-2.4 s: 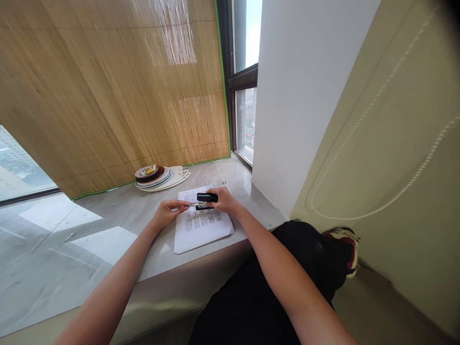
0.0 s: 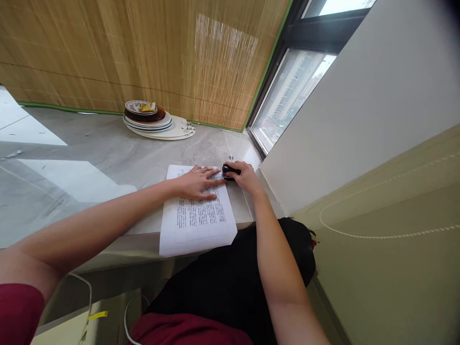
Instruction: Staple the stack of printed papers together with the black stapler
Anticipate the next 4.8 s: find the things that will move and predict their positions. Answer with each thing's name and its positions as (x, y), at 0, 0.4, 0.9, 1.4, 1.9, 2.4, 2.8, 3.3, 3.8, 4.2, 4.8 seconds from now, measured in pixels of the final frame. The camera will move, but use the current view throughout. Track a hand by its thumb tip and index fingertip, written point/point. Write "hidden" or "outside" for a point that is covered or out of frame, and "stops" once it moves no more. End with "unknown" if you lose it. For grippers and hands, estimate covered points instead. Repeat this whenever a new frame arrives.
black stapler: (231, 172) (229, 172) (225, 173) (240, 169) (241, 168) (201, 179) (228, 181) (189, 180) (202, 181) (215, 179) (213, 173)
stack of printed papers: (198, 211) (197, 211) (197, 209) (197, 211) (197, 210) (203, 207) (225, 201) (187, 205) (198, 203) (212, 199) (215, 203)
left hand: (216, 199)/(226, 183) (216, 199)/(226, 184) (217, 199)/(226, 183) (216, 198)/(224, 177) (217, 182)/(219, 172) (182, 141)/(184, 147) (181, 139)/(182, 144) (172, 129)/(172, 135) (175, 135)/(175, 139) (199, 165)/(203, 165) (197, 168)/(196, 168)

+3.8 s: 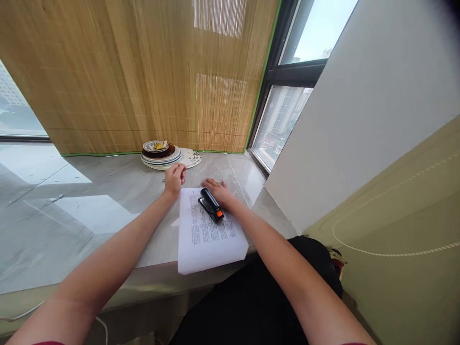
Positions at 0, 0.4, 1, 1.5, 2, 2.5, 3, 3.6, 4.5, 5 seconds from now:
black stapler: (211, 205) (224, 201) (221, 196) (218, 200) (221, 201) (220, 200) (225, 192) (227, 192) (219, 207) (217, 207)
stack of printed papers: (210, 228) (223, 223) (225, 227) stops
left hand: (185, 167)/(185, 171) (207, 190)/(211, 189) (206, 193)/(205, 193) (203, 192)/(201, 193) (205, 191)/(202, 192) (205, 191)/(202, 193) (197, 167)/(198, 178) (199, 174)/(198, 181) (213, 189)/(213, 177) (214, 191)/(213, 179)
right hand: (207, 190)/(202, 185) (225, 183)/(223, 184) (223, 202)/(221, 192) (224, 198)/(222, 192) (240, 193)/(245, 205) (234, 192)/(233, 199) (229, 198)/(227, 192) (229, 199)/(229, 191) (221, 195)/(219, 185) (211, 192)/(209, 192)

